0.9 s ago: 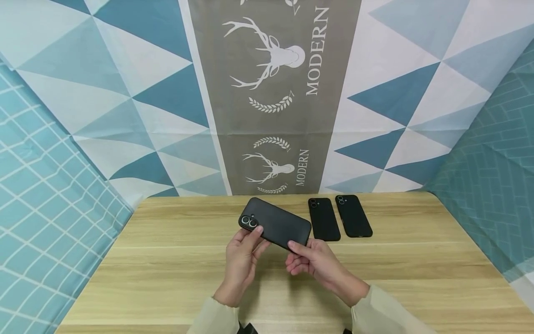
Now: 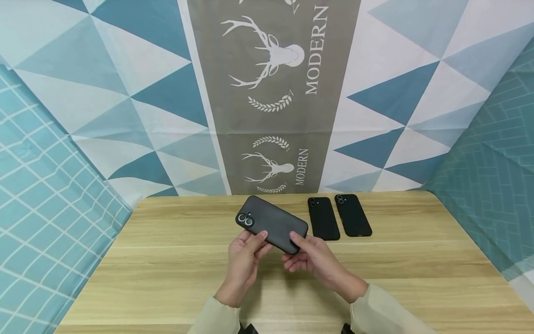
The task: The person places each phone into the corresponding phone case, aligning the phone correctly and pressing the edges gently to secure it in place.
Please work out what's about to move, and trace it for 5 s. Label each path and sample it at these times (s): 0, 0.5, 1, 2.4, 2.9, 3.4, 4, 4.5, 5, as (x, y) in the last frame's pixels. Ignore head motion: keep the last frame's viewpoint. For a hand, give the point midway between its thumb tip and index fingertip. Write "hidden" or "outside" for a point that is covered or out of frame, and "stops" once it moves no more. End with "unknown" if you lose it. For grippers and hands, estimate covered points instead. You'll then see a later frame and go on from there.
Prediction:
phone in black case: (272, 224) (279, 238) (284, 251) (283, 227) (284, 227) (285, 225) (290, 226) (296, 227) (301, 227)
left hand: (261, 232) (260, 232) (268, 240) (266, 245) (265, 245) (264, 243) (268, 244) (268, 245) (273, 247)
right hand: (284, 242) (288, 226) (286, 229) (307, 225) (314, 230) (314, 229) (290, 246) (297, 247) (286, 255)

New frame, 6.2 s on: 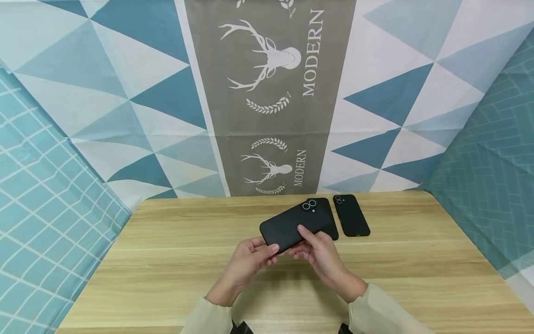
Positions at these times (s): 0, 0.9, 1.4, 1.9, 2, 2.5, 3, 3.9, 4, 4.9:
phone in black case: (296, 225) (288, 226) (287, 234) (282, 226) (282, 227) (282, 223) stops
left hand: (275, 248) (281, 252) (269, 244) (265, 236) (265, 236) (267, 233) stops
right hand: (292, 235) (296, 227) (294, 228) (292, 229) (291, 229) (291, 226) (288, 221) stops

